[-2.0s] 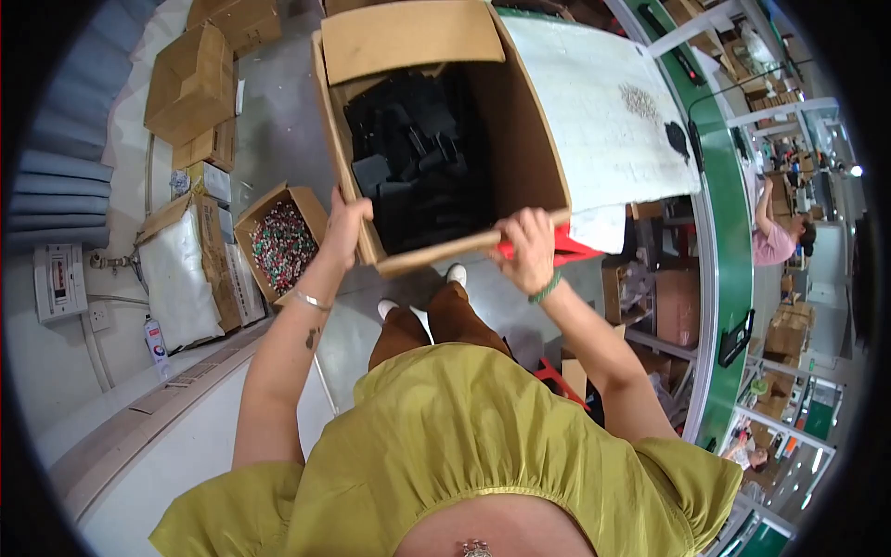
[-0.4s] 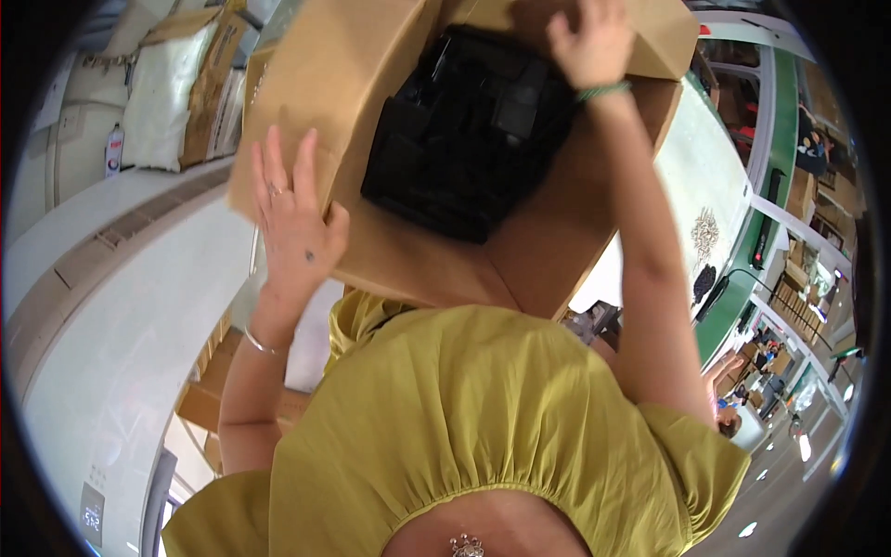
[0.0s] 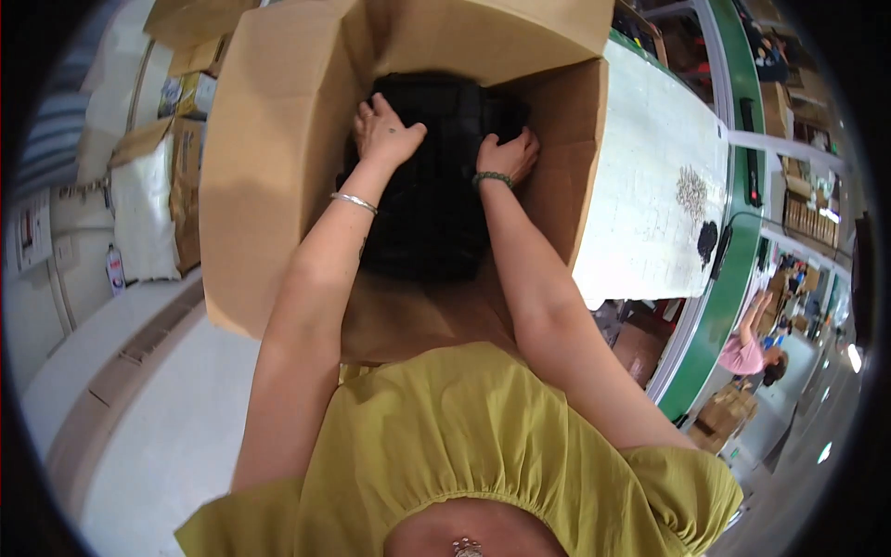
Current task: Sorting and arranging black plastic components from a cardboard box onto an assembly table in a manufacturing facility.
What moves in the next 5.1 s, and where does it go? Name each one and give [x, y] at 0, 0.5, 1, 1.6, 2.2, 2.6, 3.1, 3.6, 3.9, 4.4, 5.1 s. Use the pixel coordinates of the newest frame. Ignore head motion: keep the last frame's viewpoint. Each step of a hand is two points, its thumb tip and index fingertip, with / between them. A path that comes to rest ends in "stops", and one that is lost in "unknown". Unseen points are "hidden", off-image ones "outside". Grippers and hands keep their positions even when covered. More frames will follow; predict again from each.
bunch of black plastic panels: [439, 125] [439, 128] [422, 125] [432, 117] [421, 103] [478, 86] [720, 103] [647, 127] [653, 141] [691, 152] [691, 152]
black plastic panel: hidden hidden hidden hidden hidden hidden [696, 191] [579, 234] [579, 234] [668, 183] hidden
left hand: [419, 129]/[375, 92] [397, 85]/[376, 89] [383, 83]/[384, 92] [411, 85]/[390, 84] [389, 69]/[410, 89] [435, 16]/[450, 32] [746, 39]/[732, 54] [653, 98]/[615, 67] [649, 119]/[620, 57] [511, 38]/[503, 20] [378, 109]/[352, 103]
right hand: [494, 135]/[525, 127] [460, 130]/[510, 120] [445, 120]/[477, 104] [450, 111]/[457, 98] [432, 105]/[435, 86] [495, 68]/[490, 53] [756, 84]/[737, 74] [646, 122]/[655, 117] [626, 229]/[647, 212] [685, 201]/[695, 194] [706, 144]/[710, 120]

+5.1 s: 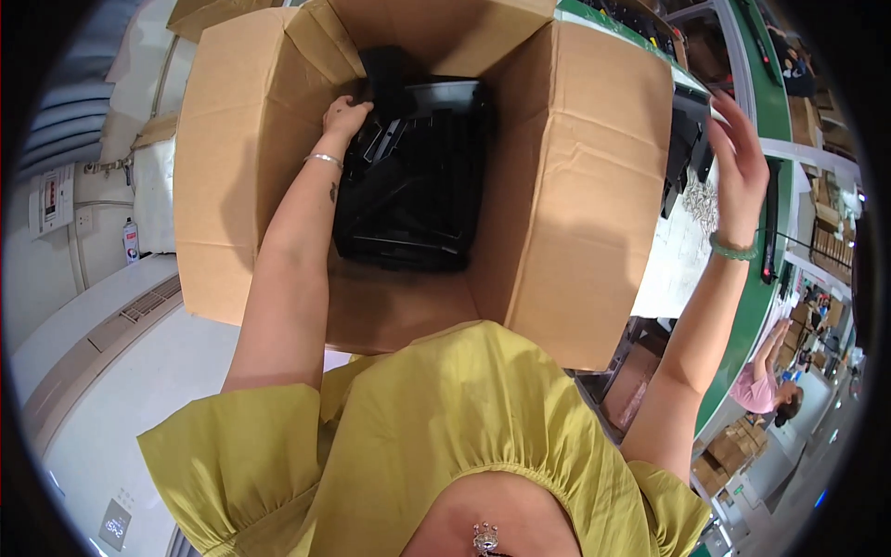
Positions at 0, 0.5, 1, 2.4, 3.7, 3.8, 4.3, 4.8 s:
black plastic panel: [386, 84] [394, 72] [338, 191] [283, 110] [722, 176] [732, 168] [606, 111] [606, 125]
black plastic panel: hidden hidden hidden [366, 254] [808, 251] [792, 228] [724, 157] [714, 145]
left hand: [362, 105]/[341, 99] [389, 82]/[379, 58] [374, 196]/[373, 167] [340, 91]/[333, 68] [651, 59]/[649, 45] [692, 102]/[677, 63] [585, 77]/[555, 35] [643, 89]/[637, 49]
right hand: [701, 122]/[706, 94] [422, 143]/[446, 128] [418, 264]/[417, 202] [399, 248]/[398, 225] [754, 197]/[743, 190] [747, 185]/[737, 179] [678, 141]/[676, 137] [674, 156]/[673, 149]

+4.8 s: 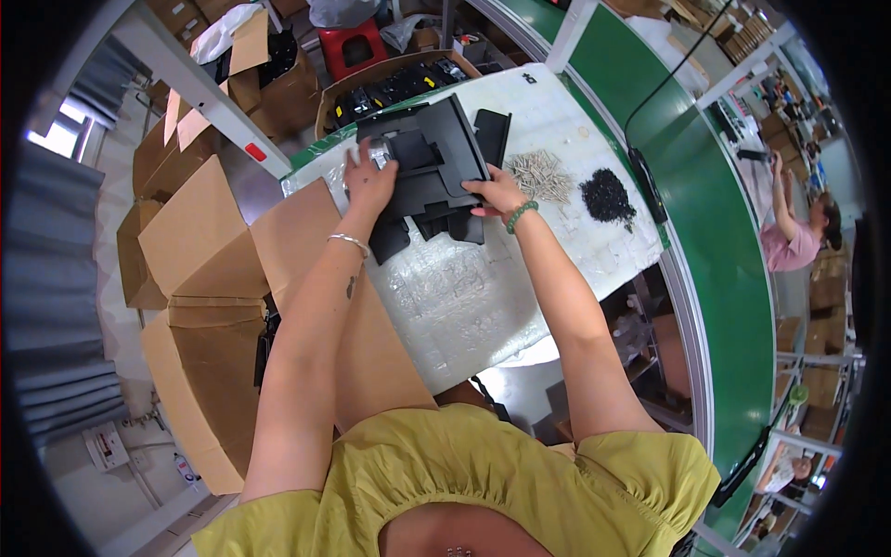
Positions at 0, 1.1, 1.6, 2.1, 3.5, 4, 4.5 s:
bunch of black plastic panels: [425, 195] [427, 190] [403, 214] stops
black plastic panel: [454, 146] [476, 135] [431, 172] hidden hidden hidden hidden
stack of black plastic panels: hidden hidden hidden hidden [235, 480] [244, 466] [248, 441]
black plastic panel: hidden hidden hidden hidden hidden [251, 385] [291, 438]
left hand: [395, 162]/[369, 136] [387, 138]/[390, 129] [441, 266]/[457, 271] [412, 439]/[448, 419] [226, 485]/[223, 471] [234, 472]/[235, 447] [249, 446]/[252, 431]
right hand: [463, 183]/[468, 173] [489, 159]/[508, 142] [482, 81]/[481, 82] [144, 274]/[144, 258] [310, 404]/[301, 395] [248, 368]/[253, 362] [275, 420]/[261, 394]

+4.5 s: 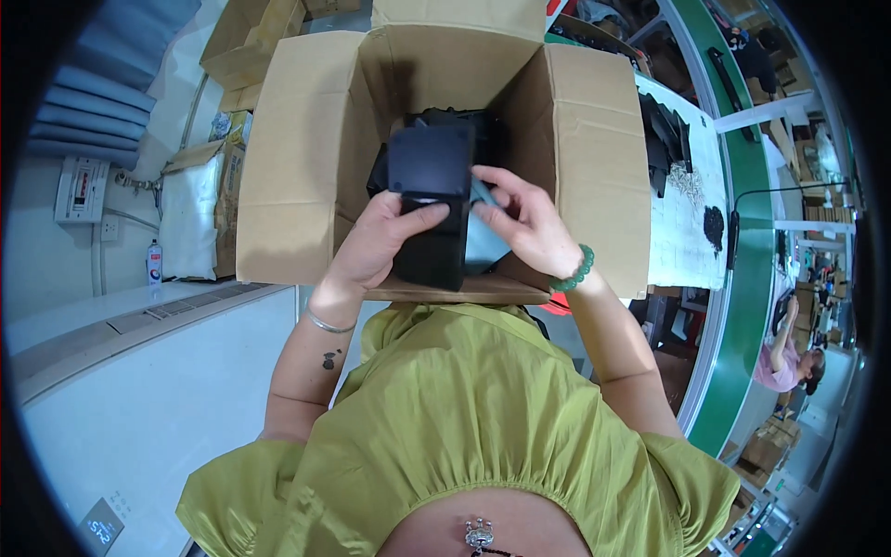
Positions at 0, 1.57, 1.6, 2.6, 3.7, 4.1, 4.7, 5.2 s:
stack of black plastic panels: [432, 202] [425, 241] [427, 238] [327, 342] [380, 270] [380, 282] [342, 359] [341, 337]
left hand: [437, 206]/[449, 193] [391, 220]/[359, 164] [375, 211]/[340, 163] [321, 365]/[352, 317] [334, 222]/[421, 242] [357, 294]/[414, 267] [308, 384]/[367, 337] [300, 360]/[366, 317]
right hand: [489, 197]/[486, 163] [453, 273]/[449, 228] [454, 268]/[451, 223] [405, 175]/[404, 173] [455, 221]/[423, 229] [468, 186]/[440, 178] [399, 173]/[397, 164] [401, 173]/[386, 173]

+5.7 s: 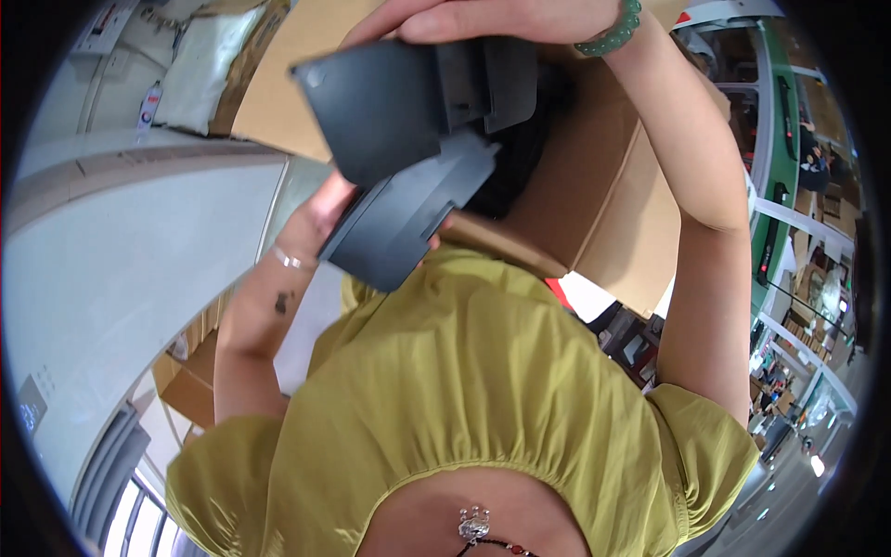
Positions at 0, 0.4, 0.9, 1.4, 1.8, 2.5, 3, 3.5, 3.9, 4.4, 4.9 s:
stack of black plastic panels: [408, 216] [413, 243] [423, 137] [430, 125] [421, 188] [434, 234] [394, 246] [348, 226] [409, 151] [409, 137] [342, 187]
black plastic panel: [415, 100] [384, 179] [455, 121] [451, 123] [457, 199] [435, 223] [397, 243] [348, 226] hidden hidden hidden
black plastic panel: hidden hidden hidden hidden hidden hidden hidden [487, 57] [441, 94] [405, 137] [330, 188]
left hand: [360, 160]/[438, 178] [371, 172]/[459, 193] [395, 115]/[444, 103] [427, 126]/[453, 111] [422, 96]/[483, 134] [431, 221]/[493, 208] [347, 263]/[404, 229] [301, 235]/[376, 202] [380, 136]/[433, 120] [355, 132]/[418, 117] [317, 206]/[373, 154]
right hand: [409, 49]/[360, 58] [393, 140]/[359, 123] [518, 67]/[494, 56] [431, 197]/[474, 84] [516, 227]/[464, 199] [504, 221]/[492, 113] [488, 65]/[489, 57] [517, 44]/[512, 36] [522, 142]/[527, 105] [461, 206]/[448, 163] [500, 73]/[495, 70]

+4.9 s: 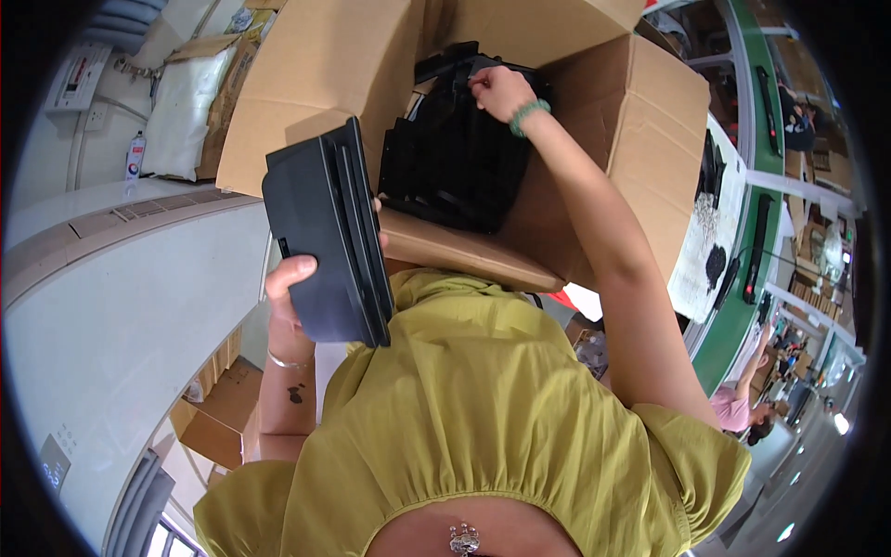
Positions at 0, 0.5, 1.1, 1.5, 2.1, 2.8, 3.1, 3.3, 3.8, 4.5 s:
stack of black plastic panels: [329, 237] [329, 282] [354, 267] [379, 257] [395, 265] [324, 303] [330, 216] [351, 184] [344, 229] [343, 239]
black plastic panel: [317, 240] [319, 292] [345, 271] hidden hidden hidden hidden hidden hidden hidden
black plastic panel: hidden hidden [443, 66] [363, 170] [394, 262] [318, 311] [324, 218] [348, 184] hidden hidden
black plastic panel: hidden hidden hidden hidden hidden [453, 58] [480, 66] [410, 118] [333, 233] [329, 243]
black plastic panel: hidden hidden hidden hidden [499, 77] [499, 77] hidden hidden hidden [459, 61]
left hand: [306, 261]/[354, 197] [300, 310]/[338, 254] [323, 292]/[363, 244] [329, 198]/[379, 199] [352, 288]/[401, 248] [291, 322]/[318, 264] [307, 245]/[337, 194] [324, 193]/[352, 152] [320, 247]/[369, 191] [303, 237]/[356, 205]
right hand: [472, 88]/[467, 85] [418, 116]/[408, 113] [470, 90]/[467, 89] [380, 77]/[338, 63] [489, 24]/[473, 16] [432, 96]/[436, 97] [493, 45]/[486, 36] [452, 97]/[427, 31] [456, 63]/[457, 61] [474, 42]/[463, 50]

